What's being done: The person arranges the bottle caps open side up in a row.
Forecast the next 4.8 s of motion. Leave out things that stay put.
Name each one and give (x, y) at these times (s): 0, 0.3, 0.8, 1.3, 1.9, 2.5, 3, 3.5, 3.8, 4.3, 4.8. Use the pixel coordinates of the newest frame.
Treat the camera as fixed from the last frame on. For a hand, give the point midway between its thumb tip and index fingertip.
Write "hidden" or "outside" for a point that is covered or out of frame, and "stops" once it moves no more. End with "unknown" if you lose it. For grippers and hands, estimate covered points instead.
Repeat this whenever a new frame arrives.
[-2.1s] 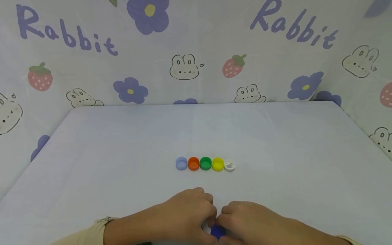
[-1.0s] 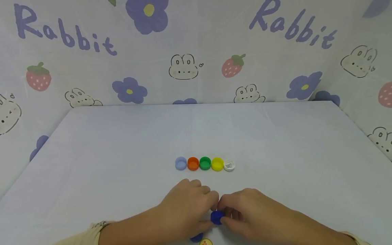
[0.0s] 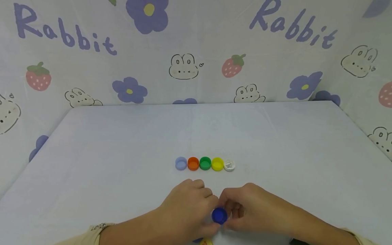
dark blue bottle cap: (219, 216) (215, 216) (193, 192) (182, 181) (178, 175) stops
dark blue bottle cap: (197, 240) (197, 240) (197, 240) (197, 240) (197, 240) (197, 240) (197, 240) (197, 240) (197, 232) (197, 231) (196, 226)
left hand: (217, 208) (213, 211) (194, 190) (183, 179) (179, 173) (177, 175) (185, 204) (194, 222) stops
right hand: (222, 210) (216, 211) (200, 189) (190, 181) (189, 175) (192, 177) (206, 203) (206, 221) (208, 222) (207, 222) (203, 220)

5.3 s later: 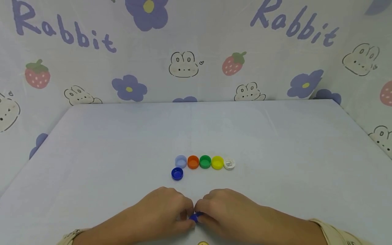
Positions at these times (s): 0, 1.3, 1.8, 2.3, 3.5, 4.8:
dark blue bottle cap: (195, 217) (196, 210) (195, 195) (194, 176) (191, 173) (191, 173)
left hand: (196, 215) (195, 208) (196, 191) (192, 175) (189, 176) (201, 237)
right hand: (203, 211) (202, 205) (203, 192) (203, 176) (205, 179) (199, 241)

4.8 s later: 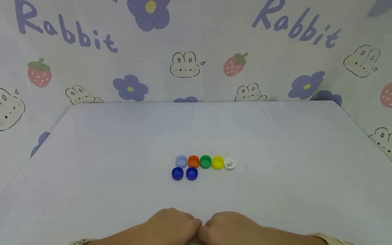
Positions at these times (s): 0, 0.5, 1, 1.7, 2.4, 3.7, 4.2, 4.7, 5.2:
gold bottle cap: hidden hidden (201, 242) (199, 233) (201, 232) (206, 195) (207, 174) stops
left hand: (201, 238) (202, 238) (202, 237) (198, 228) (199, 224) (205, 192) (202, 173) (199, 172) (201, 176)
right hand: (200, 241) (200, 239) (202, 239) (209, 227) (210, 220) (210, 193) (215, 174) (215, 174) (216, 179)

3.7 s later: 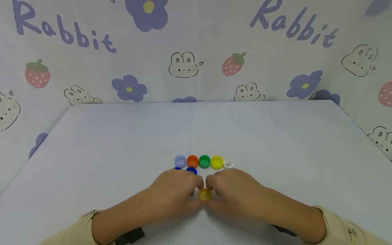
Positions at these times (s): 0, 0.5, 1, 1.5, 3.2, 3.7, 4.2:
gold bottle cap: (205, 195) (206, 173) stops
left hand: (205, 192) (201, 172) (198, 172) (200, 175) outside (201, 244) (200, 240)
right hand: (210, 193) (214, 174) (214, 174) (215, 178) outside outside outside

